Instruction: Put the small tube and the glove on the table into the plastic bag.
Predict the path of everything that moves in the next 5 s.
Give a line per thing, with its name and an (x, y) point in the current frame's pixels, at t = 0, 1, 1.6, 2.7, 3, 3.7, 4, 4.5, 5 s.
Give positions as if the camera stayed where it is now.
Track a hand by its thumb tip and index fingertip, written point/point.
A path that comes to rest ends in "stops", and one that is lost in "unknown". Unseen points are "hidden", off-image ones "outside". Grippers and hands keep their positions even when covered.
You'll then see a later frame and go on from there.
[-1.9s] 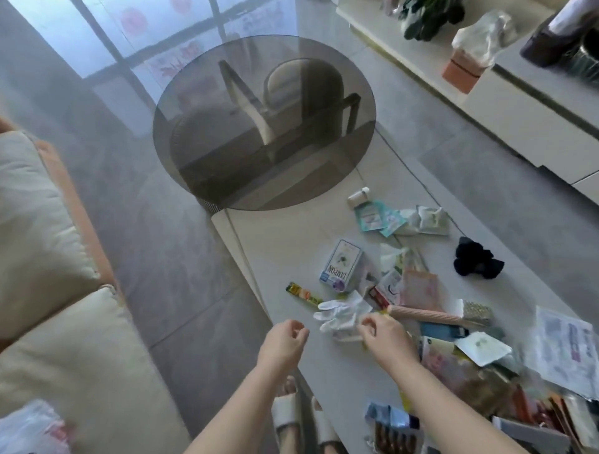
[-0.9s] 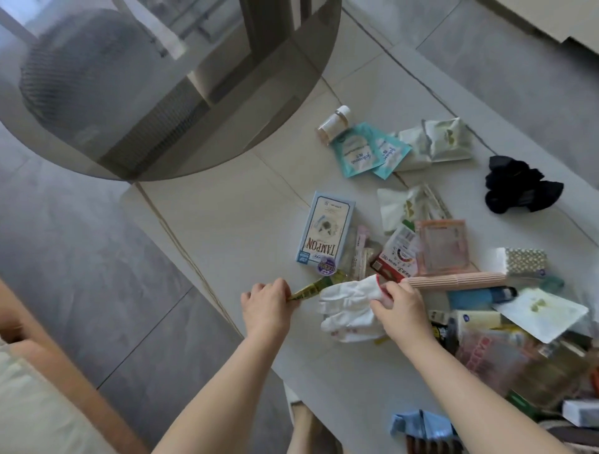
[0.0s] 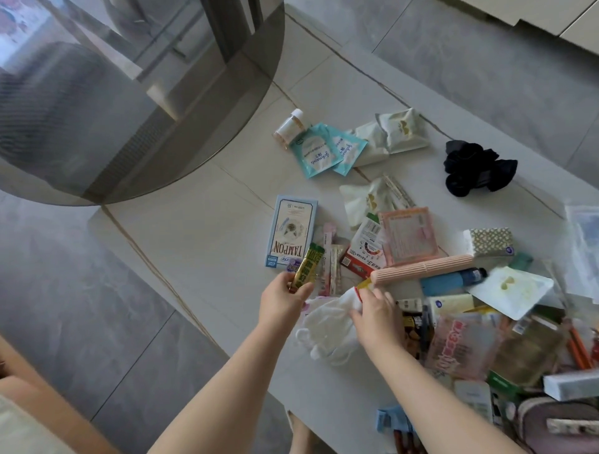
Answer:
green and yellow small tube: (306, 268) (283, 274) (260, 269) hidden hidden hidden hidden hidden hidden
white glove: (330, 325) (333, 325) (338, 310) outside outside outside outside outside outside
left hand: (311, 281)/(304, 280) (289, 292)/(290, 293) (284, 272)/(271, 276) outside unknown
right hand: (350, 302)/(357, 287) (352, 319)/(358, 315) (349, 313)/(357, 304) outside unknown

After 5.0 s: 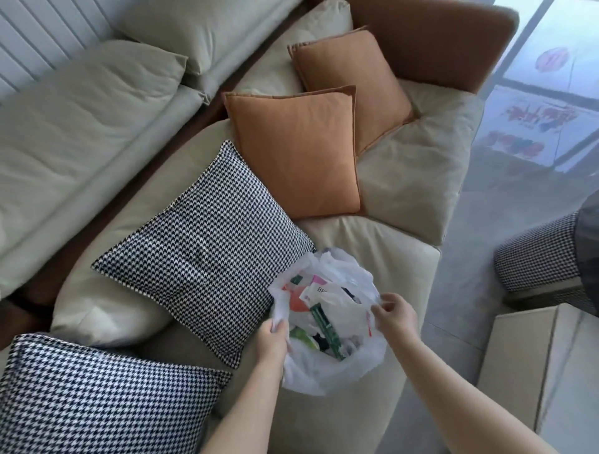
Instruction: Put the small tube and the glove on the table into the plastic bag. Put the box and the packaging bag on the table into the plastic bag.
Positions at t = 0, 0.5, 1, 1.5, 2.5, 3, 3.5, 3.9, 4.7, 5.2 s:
white plastic bag: (327, 323) (325, 320) (329, 315) (314, 313) stops
blue and white tampon box: outside outside outside outside outside outside outside outside outside (463, 343)
pink translucent packaging bag: outside outside outside outside outside outside outside outside outside (522, 344)
left hand: (282, 319)/(286, 327) (239, 324)/(249, 327) (297, 311)/(280, 291) outside/(560, 438) outside outside outside outside outside (451, 367)/(454, 346)
right hand: (377, 307)/(378, 297) (408, 315)/(408, 307) (431, 344)/(432, 328) outside outside outside outside outside outside (573, 369)/(560, 353)

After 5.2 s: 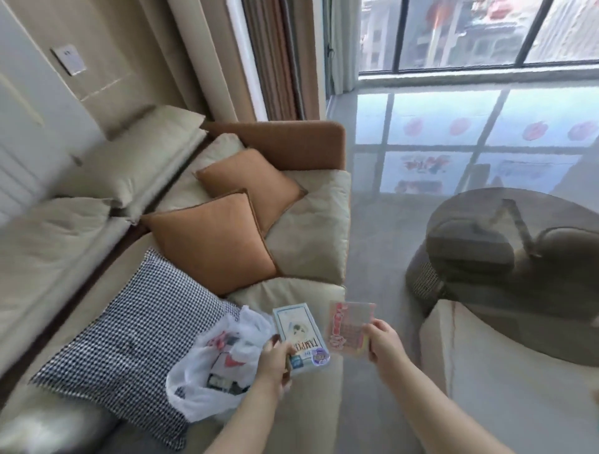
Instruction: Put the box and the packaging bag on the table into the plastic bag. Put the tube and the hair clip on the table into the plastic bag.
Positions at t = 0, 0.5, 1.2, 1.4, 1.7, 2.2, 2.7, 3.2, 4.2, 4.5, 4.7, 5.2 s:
blue and white tampon box: (301, 337) (222, 350) hidden hidden hidden hidden hidden hidden hidden hidden hidden hidden
pink translucent packaging bag: (351, 329) (256, 328) (232, 345) (232, 345) (232, 345) (232, 345) hidden hidden hidden hidden hidden hidden
left hand: (292, 355)/(296, 341) (222, 360)/(221, 356) (199, 371)/(197, 369) (211, 360)/(214, 354) (236, 349)/(239, 342) (342, 370)/(339, 367) outside outside outside outside outside outside
right hand: (366, 332)/(360, 324) (250, 323)/(254, 320) (252, 327)/(243, 320) (256, 324)/(248, 319) (272, 331)/(268, 326) (372, 374)/(370, 371) outside outside outside outside outside outside

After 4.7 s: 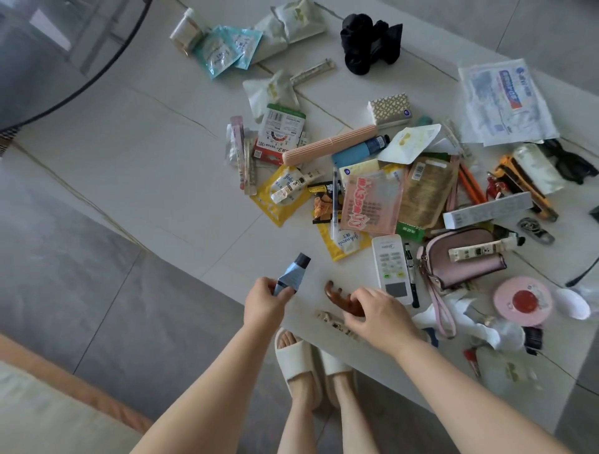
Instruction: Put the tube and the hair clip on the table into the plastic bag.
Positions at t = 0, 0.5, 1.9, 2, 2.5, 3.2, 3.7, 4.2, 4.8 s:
blue tube with black cap: (292, 275) (292, 285) (298, 188) (293, 190) (136, 278) hidden hidden outside hidden
brown hair clip: (343, 301) (335, 309) (359, 231) (359, 226) (262, 220) outside outside outside outside
slim white patterned tube: (337, 325) (322, 317) (349, 242) (351, 240) (215, 247) hidden hidden outside hidden
small white patterned tube: (295, 186) (295, 186) (293, 176) (284, 182) (160, 234) hidden hidden hidden hidden
left hand: (293, 288)/(281, 288) (290, 297)/(284, 296) (296, 200)/(285, 194) (295, 204)/(289, 200) (167, 278)/(165, 270) unknown
right hand: (343, 306)/(352, 297) (327, 328)/(341, 288) (338, 236)/(338, 236) (338, 231)/(337, 233) (215, 263)/(208, 235) unknown

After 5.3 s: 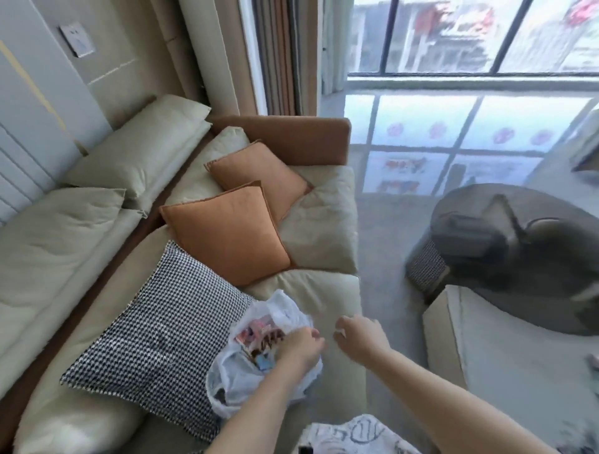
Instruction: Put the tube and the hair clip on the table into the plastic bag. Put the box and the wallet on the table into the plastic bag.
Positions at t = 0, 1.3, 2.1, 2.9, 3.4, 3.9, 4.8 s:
long white box: outside outside outside outside outside outside (468, 431)
left hand: (321, 338)/(319, 346) outside outside outside outside outside outside
right hand: (338, 329)/(338, 327) outside outside outside outside outside outside

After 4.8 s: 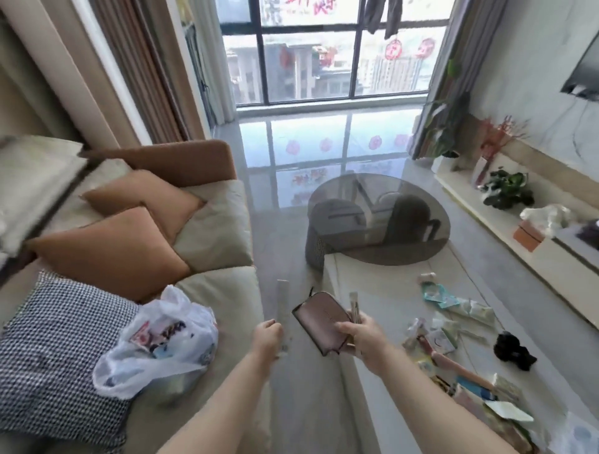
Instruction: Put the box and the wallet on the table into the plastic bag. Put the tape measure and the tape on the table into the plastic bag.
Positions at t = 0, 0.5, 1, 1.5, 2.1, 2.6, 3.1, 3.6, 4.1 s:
long white box: (283, 314) (148, 305) (104, 327) (140, 342) (161, 349) (161, 349) (161, 349) hidden hidden
pink zip wallet: (324, 322) (201, 284) (142, 295) (162, 332) (174, 331) (174, 331) (174, 331) hidden hidden
cream patterned tube with black cap: (355, 313) (220, 264) (152, 267) (156, 306) hidden hidden hidden hidden hidden
left hand: (284, 335)/(288, 331) (153, 322)/(156, 314) (107, 331)/(110, 326) (146, 343)/(144, 345) (143, 332)/(145, 328) (188, 318)/(192, 322) (314, 337)/(309, 338) (445, 440)/(435, 440) outside
right hand: (335, 329)/(335, 318) (205, 283)/(201, 274) (142, 283)/(140, 280) (159, 318)/(157, 313) (160, 312)/(162, 308) (217, 306)/(214, 302) (330, 341)/(332, 338) outside outside

